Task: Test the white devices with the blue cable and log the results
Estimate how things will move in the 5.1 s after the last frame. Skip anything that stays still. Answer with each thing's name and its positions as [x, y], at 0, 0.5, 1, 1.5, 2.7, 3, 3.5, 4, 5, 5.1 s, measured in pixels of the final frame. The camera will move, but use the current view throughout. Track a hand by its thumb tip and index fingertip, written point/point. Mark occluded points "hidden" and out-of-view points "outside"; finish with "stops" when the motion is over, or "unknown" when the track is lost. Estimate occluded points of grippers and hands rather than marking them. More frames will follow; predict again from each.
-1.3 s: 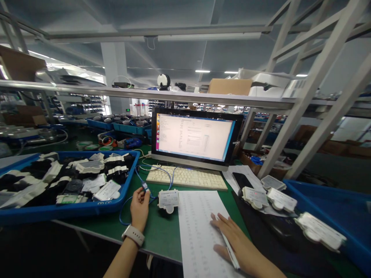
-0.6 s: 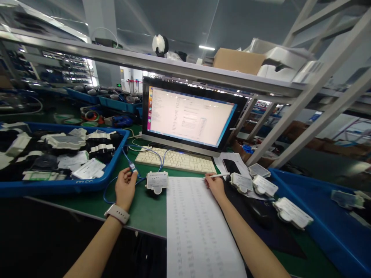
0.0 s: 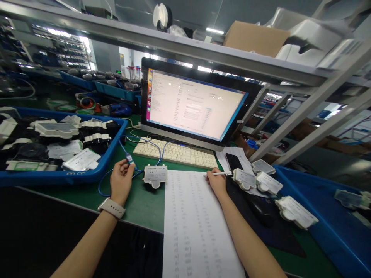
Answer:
white pen: [219, 174] [218, 174] [220, 174] [219, 174] [208, 187] [211, 185] [232, 176] [226, 174] [223, 175] [223, 175]
paper log sheet: [196, 225] [196, 225] [196, 225] [196, 225] [196, 225] [196, 225] [194, 208] [194, 226] stops
blue cable: [129, 159] [129, 159] [129, 159] [129, 159] [126, 162] [130, 168] stops
left hand: [135, 164]/[129, 160] [135, 164]/[129, 160] [134, 165]/[129, 160] [135, 165]/[129, 160] [132, 165]/[125, 160] [151, 171]/[152, 160] [211, 221]/[206, 191] [210, 219]/[205, 192] unknown
right hand: [209, 172]/[211, 177] [209, 172]/[211, 177] [209, 173]/[212, 178] [209, 173]/[213, 178] [197, 196]/[196, 176] [200, 187]/[200, 173] [217, 170]/[213, 170] [215, 172]/[217, 177] stops

